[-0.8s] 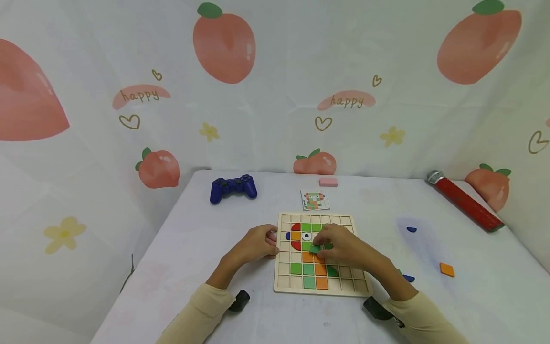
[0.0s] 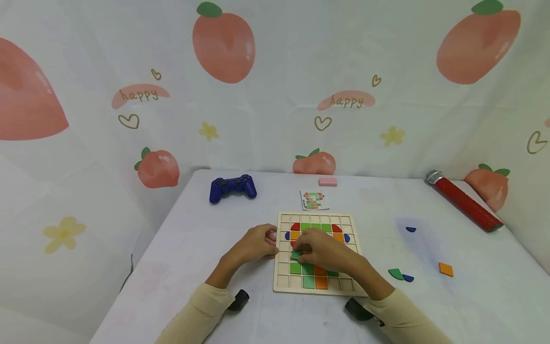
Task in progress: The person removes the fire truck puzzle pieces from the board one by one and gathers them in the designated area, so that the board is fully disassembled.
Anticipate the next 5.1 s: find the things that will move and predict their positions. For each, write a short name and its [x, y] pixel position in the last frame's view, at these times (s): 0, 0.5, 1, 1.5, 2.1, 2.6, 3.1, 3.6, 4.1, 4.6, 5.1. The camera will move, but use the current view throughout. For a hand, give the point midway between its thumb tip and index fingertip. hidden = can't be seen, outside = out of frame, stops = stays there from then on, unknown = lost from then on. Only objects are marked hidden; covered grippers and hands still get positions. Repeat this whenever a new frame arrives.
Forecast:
orange square puzzle piece: [446, 269] [446, 269] [446, 269] [446, 269] [446, 269] [446, 269] [446, 269] [446, 269] [447, 270] [444, 269] [410, 259]
right hand: [292, 259] [292, 259] [292, 262] [295, 258] [339, 250] [393, 253] [431, 260] [445, 267] [448, 276] [443, 273] [409, 262]

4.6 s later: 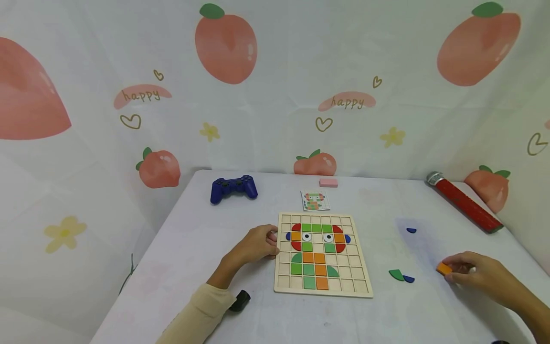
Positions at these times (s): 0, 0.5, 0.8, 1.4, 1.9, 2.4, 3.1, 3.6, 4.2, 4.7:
orange square puzzle piece: [444, 269] [411, 260] [386, 257] [342, 263] [315, 272] [299, 279] stops
right hand: [444, 274] [409, 263] [384, 261] [338, 269] [310, 277] [296, 284] [294, 286] [294, 286] [333, 272] [378, 273]

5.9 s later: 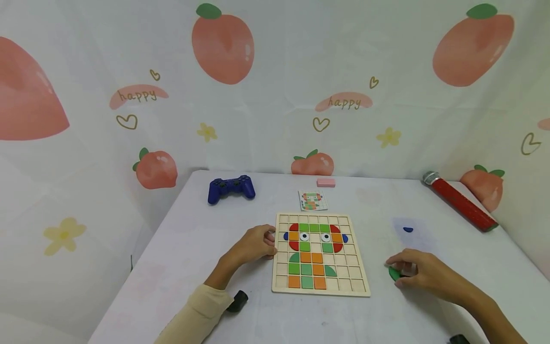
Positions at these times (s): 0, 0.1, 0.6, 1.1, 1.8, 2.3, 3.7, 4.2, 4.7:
green quarter-circle puzzle piece: [394, 273] [394, 275] [393, 276] [385, 272] [333, 263] [305, 268] [282, 281] stops
right hand: [390, 277] [391, 278] [392, 281] [384, 276] [331, 266] [299, 273] [277, 284] stops

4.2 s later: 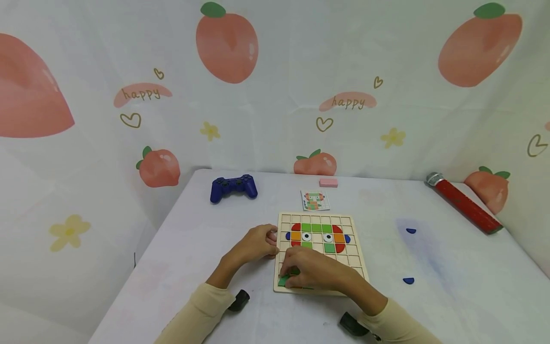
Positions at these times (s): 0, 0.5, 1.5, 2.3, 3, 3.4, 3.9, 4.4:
right hand: [279, 285] [279, 287] [325, 272] [387, 278] [406, 280] [403, 281] stops

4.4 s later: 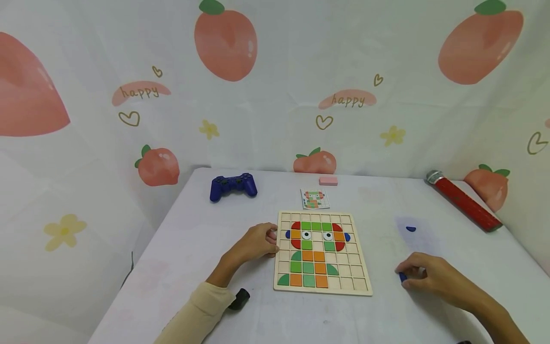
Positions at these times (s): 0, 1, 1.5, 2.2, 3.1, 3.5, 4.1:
blue semicircle puzzle piece: [403, 276] [341, 255] [314, 253] [286, 262] [281, 267] stops
right hand: [399, 281] [336, 260] [308, 259] [280, 268] [277, 270] [294, 248] [344, 218]

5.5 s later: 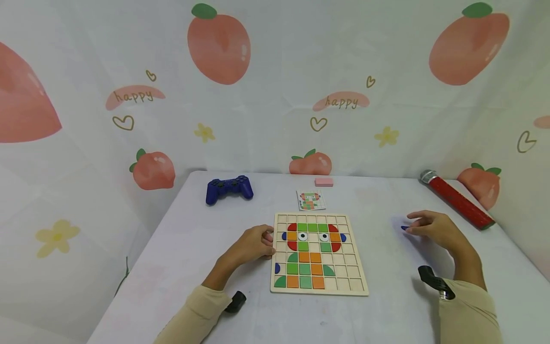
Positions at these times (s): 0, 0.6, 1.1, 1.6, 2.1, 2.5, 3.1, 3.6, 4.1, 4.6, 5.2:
blue semicircle puzzle piece: [405, 227] [403, 227] [402, 226] [401, 225] [392, 220] [368, 219] [324, 230] [300, 246] [283, 253] [280, 254] [277, 257]
right hand: [408, 225] [404, 227] [401, 229] [400, 229] [390, 225] [366, 224] [322, 233] [296, 250] [277, 260] stops

